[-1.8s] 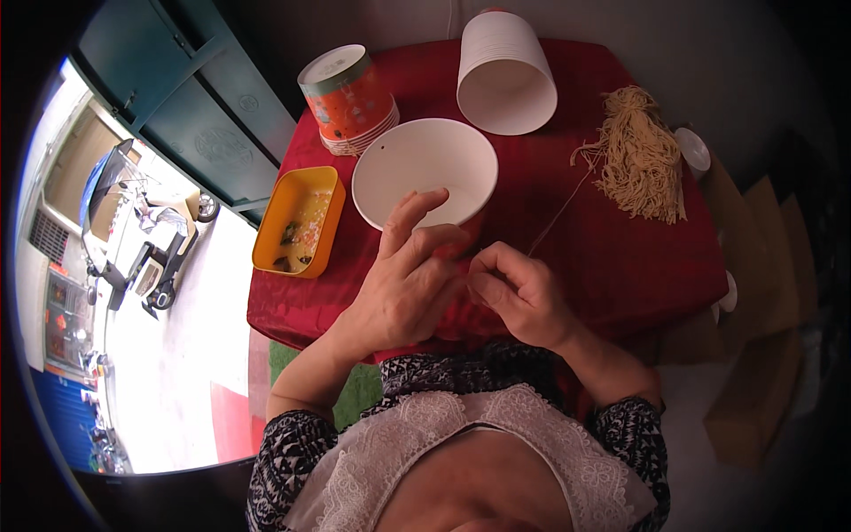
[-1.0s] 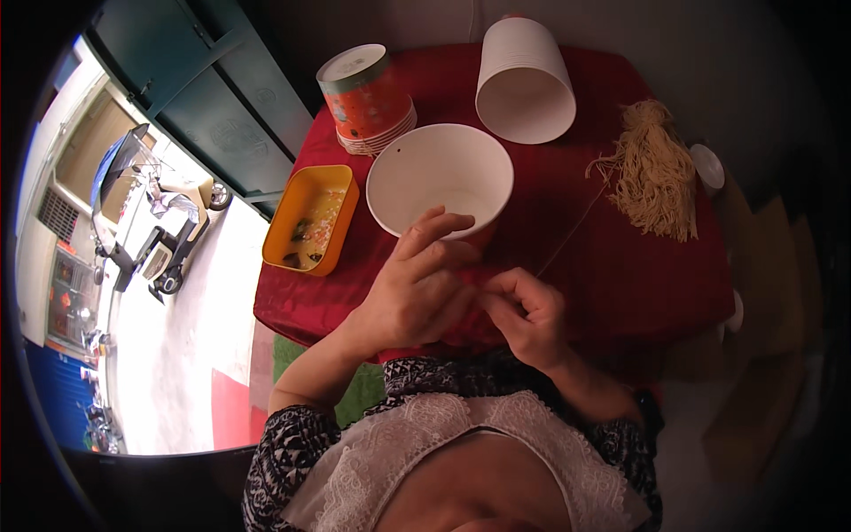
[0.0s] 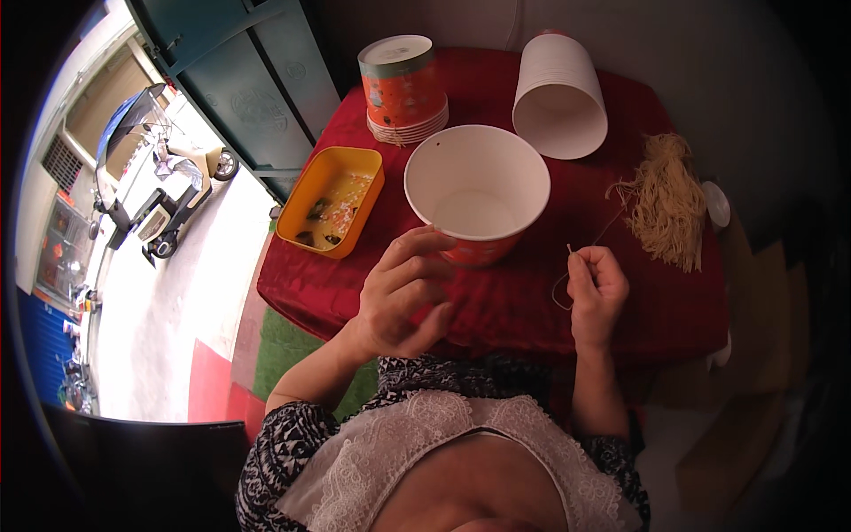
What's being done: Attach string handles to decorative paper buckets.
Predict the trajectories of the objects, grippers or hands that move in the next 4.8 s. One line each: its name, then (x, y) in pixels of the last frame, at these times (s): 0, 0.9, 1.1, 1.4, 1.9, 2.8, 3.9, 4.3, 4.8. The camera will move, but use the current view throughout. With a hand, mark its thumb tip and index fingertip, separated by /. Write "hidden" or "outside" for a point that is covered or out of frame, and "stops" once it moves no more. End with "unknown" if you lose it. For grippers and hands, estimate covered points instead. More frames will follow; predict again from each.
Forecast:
orange paper bucket: (476, 193) (509, 172) (543, 167) (560, 169) (546, 173) (499, 197) stops
single beige string: (558, 286) (532, 282) (550, 277) (557, 280) (556, 281) (549, 296) (612, 235) stops
left hand: (446, 301)/(440, 297) (440, 318)/(433, 321) (445, 318)/(436, 322) (450, 320)/(441, 325) (454, 324)/(443, 330) (466, 329)/(454, 331) (462, 321)/(460, 325) (464, 304)/(458, 311) (528, 210)/(548, 198)
right hand: (573, 255)/(573, 263) (529, 237)/(536, 234) (560, 226)/(567, 225) (579, 223)/(583, 223) (571, 231)/(577, 232) (544, 259)/(552, 255) (550, 240)/(555, 248) (549, 236)/(555, 243) (546, 233)/(549, 234)

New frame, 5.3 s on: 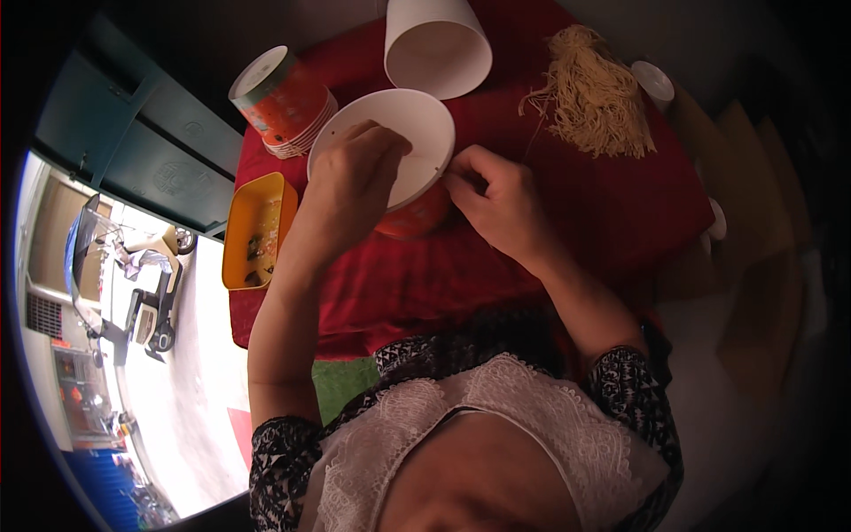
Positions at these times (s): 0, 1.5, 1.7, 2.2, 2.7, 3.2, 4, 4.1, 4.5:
single beige string: (529, 146) (532, 148) (536, 154) (543, 154) (544, 156) (543, 157) stops
left hand: (393, 152)/(401, 147) (425, 171)/(426, 166) (420, 164)/(421, 165) (408, 154)/(407, 156) (410, 161)/(406, 163) (366, 153)/(372, 146) (411, 500)/(403, 483) (408, 512)/(404, 495) outside

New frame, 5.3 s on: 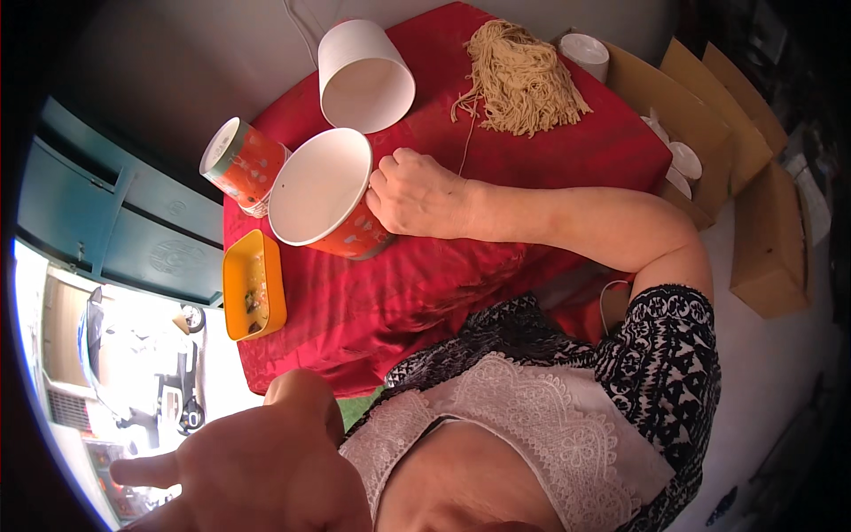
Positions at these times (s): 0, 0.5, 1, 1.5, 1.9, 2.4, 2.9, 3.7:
orange paper bucket: (328, 193) (328, 193) (328, 193) (328, 193) (328, 193) (328, 193) (303, 177) (290, 183)
single beige string: (464, 160) (464, 157) (461, 159) (441, 228) (448, 208) stops
right hand: (393, 199)/(398, 195) (390, 202)/(396, 193) (394, 203)/(389, 193) (397, 193)/(394, 187) (421, 82)/(423, 113) (564, 51)/(527, 77) (594, 95)/(567, 119) (561, 124)/(551, 133)

